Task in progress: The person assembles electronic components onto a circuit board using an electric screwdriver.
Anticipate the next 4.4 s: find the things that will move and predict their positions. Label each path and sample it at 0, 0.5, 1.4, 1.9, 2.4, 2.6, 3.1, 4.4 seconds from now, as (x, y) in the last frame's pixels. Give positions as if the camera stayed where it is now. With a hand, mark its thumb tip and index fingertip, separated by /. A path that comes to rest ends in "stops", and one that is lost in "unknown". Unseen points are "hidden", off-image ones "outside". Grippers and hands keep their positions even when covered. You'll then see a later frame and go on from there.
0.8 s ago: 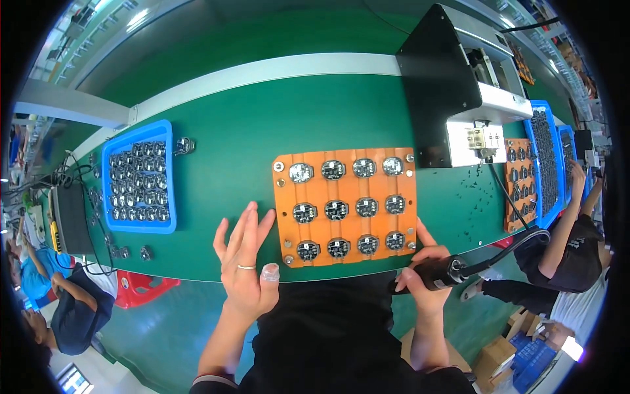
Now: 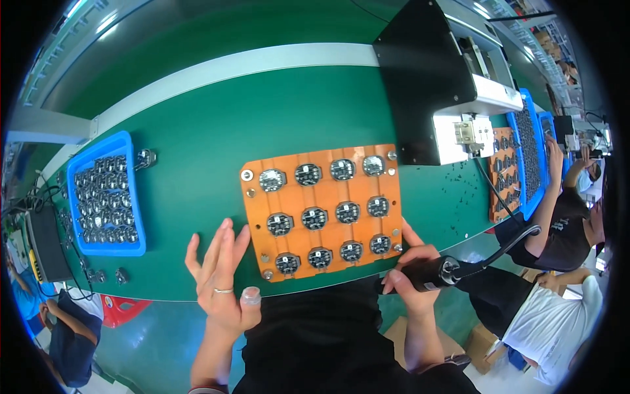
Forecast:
orange fixture tray with twelve round components: (322, 213) (322, 213) (340, 212) (294, 165) (221, 12) (204, 0) outside outside
black electric screwdriver: (429, 273) (428, 276) (418, 272) (411, 273) (403, 269) (398, 272) (403, 268) hidden
left hand: (258, 282)/(229, 227) (256, 282)/(229, 228) (243, 246)/(247, 215) (198, 222)/(218, 183) (202, 24)/(200, 24) (201, 11)/(201, 13) (189, 21)/(210, 33) outside
right hand: (394, 273)/(408, 261) (392, 277)/(405, 262) (381, 276)/(397, 263) (380, 277)/(399, 265) (375, 274)/(388, 262) (375, 276)/(387, 266) (373, 273)/(387, 260) (377, 276)/(389, 271)

